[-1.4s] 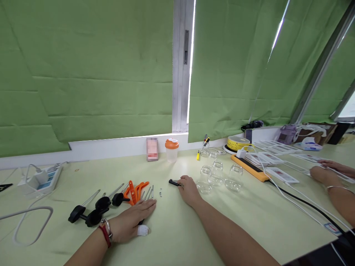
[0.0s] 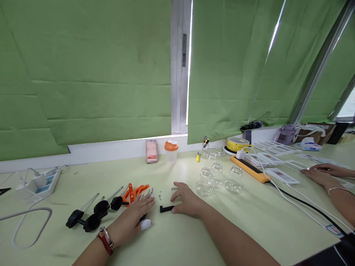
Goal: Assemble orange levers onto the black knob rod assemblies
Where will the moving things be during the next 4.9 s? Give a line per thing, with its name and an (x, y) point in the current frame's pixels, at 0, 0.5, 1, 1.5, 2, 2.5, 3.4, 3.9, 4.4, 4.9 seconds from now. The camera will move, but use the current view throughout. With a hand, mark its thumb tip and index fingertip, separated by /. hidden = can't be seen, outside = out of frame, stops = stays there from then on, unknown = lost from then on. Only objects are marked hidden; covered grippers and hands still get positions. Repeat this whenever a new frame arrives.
black L-shaped plastic piece: (166, 209) (169, 209) (170, 216) (169, 219) (167, 216) (160, 229) (160, 219) stops
small metal spring: (174, 188) (174, 193) (173, 197) hidden hidden hidden hidden hidden hidden hidden
left hand: (151, 221)/(158, 202) (155, 220)/(170, 209) (159, 226)/(169, 222) (160, 228)/(172, 219) (151, 227)/(168, 220) (158, 217)/(158, 222) (166, 225)/(164, 226) (165, 225)/(164, 222) (164, 228)/(163, 225) (164, 229)/(163, 225)
right hand: (173, 211)/(172, 202) (177, 195)/(172, 193) (176, 199)/(170, 198) (173, 201)/(171, 200) (172, 200)/(167, 200) (170, 201)/(165, 200) (172, 204)/(168, 203) (175, 203)/(173, 203) (168, 226)/(164, 224) (167, 223)/(165, 224)

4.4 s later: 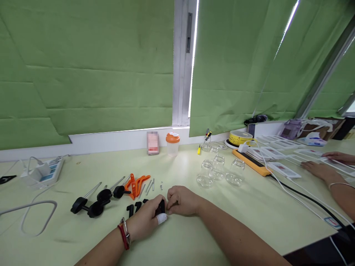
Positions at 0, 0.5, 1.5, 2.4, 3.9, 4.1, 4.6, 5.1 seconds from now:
small metal spring: hidden hidden hidden hidden (173, 192) (171, 192) (166, 195) (165, 198)
left hand: (165, 216)/(164, 213) (165, 217)/(164, 213) (169, 217)/(168, 214) stops
right hand: (169, 214)/(165, 212) (168, 211)/(166, 213) (170, 198)/(168, 201) (164, 201)/(164, 203) (173, 196)/(171, 189) (176, 194)/(169, 192) (167, 189)/(165, 191) (166, 191)/(164, 193)

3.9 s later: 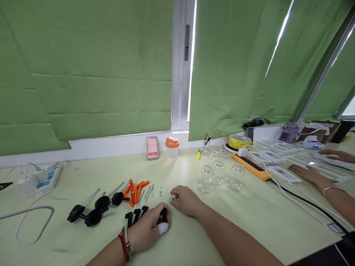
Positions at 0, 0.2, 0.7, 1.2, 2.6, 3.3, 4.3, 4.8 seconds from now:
small metal spring: (173, 198) (171, 199) (166, 201) (165, 205) hidden hidden hidden hidden
right hand: (173, 202)/(171, 195) (176, 200)/(169, 198) (167, 196)/(165, 197) (165, 198)/(164, 200) (166, 209)/(164, 209) (165, 212)/(164, 211) (165, 213)/(163, 213) (164, 216)/(164, 214)

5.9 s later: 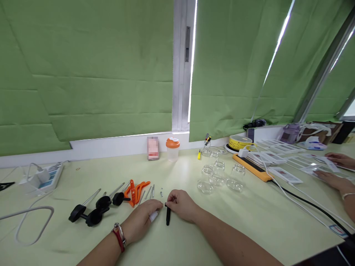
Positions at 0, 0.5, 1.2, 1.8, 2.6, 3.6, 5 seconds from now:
bunch of black L-shaped plastic pieces: hidden hidden hidden (153, 227) (162, 210) hidden (173, 189)
left hand: (157, 211)/(166, 209) (164, 211)/(171, 207) (165, 209)/(172, 211) (148, 190)/(149, 185) (148, 192)/(150, 186) (150, 194)/(153, 189) (140, 192)/(146, 183)
right hand: (168, 205)/(169, 204) (169, 205)/(168, 202) (169, 209)/(167, 201) (147, 242)/(144, 221) (150, 249)/(144, 217) (172, 202)/(167, 187) (173, 197)/(168, 179)

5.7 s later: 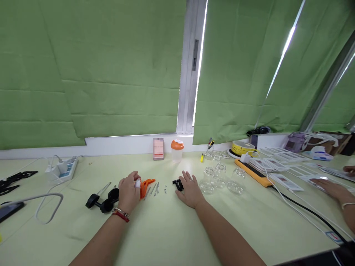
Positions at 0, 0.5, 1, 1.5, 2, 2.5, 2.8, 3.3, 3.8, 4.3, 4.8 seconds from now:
black knob with metal rod: (128, 189) (129, 189) (129, 189) (129, 189) (130, 179) (156, 189) (156, 195) (154, 203) stops
orange lever: (141, 188) (141, 188) (141, 188) (141, 188) (141, 188) (141, 188) (141, 188) (141, 188) (141, 188) (144, 176) (144, 175)
left hand: (137, 181)/(138, 173) (129, 188)/(126, 188) (129, 189)/(127, 190) (128, 188)/(127, 189) (127, 180)/(126, 176) (149, 191)/(157, 184) (148, 195)/(156, 186) (148, 190)/(150, 191) (145, 188)/(146, 192) (140, 186)/(143, 179) (139, 187)/(145, 181)
right hand: (177, 191)/(179, 179) (178, 191)/(180, 187) (178, 191)/(179, 187) (176, 192)/(173, 187) (175, 192)/(172, 187) (175, 186)/(175, 184) (175, 193)/(175, 193) (173, 200)/(174, 203) (173, 200)/(172, 201) stops

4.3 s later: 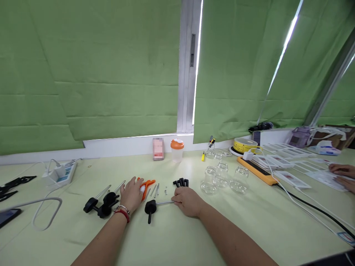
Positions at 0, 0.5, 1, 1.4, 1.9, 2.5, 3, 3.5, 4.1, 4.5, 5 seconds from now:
black knob with metal rod: (153, 206) (153, 207) (153, 207) (153, 207) hidden hidden (153, 207) (153, 206) (155, 199) stops
orange lever: (139, 180) (140, 180) (141, 177) (164, 182) (176, 187) (179, 190) (185, 191) (184, 193) stops
left hand: (139, 188)/(143, 181) (139, 190)/(145, 183) (141, 185)/(145, 178) (152, 189)/(158, 179) (165, 199)/(169, 185) (165, 202)/(168, 185) (153, 202)/(151, 199) (155, 208)/(153, 212) (155, 199)/(155, 204) (157, 200)/(156, 206) (157, 202)/(158, 205)
right hand: (176, 203)/(172, 203) (175, 203)/(172, 204) (175, 203)/(172, 204) (171, 200)/(168, 192) (169, 197)/(164, 184) (170, 198)/(168, 192) (177, 195)/(176, 192) (178, 199)/(177, 196) stops

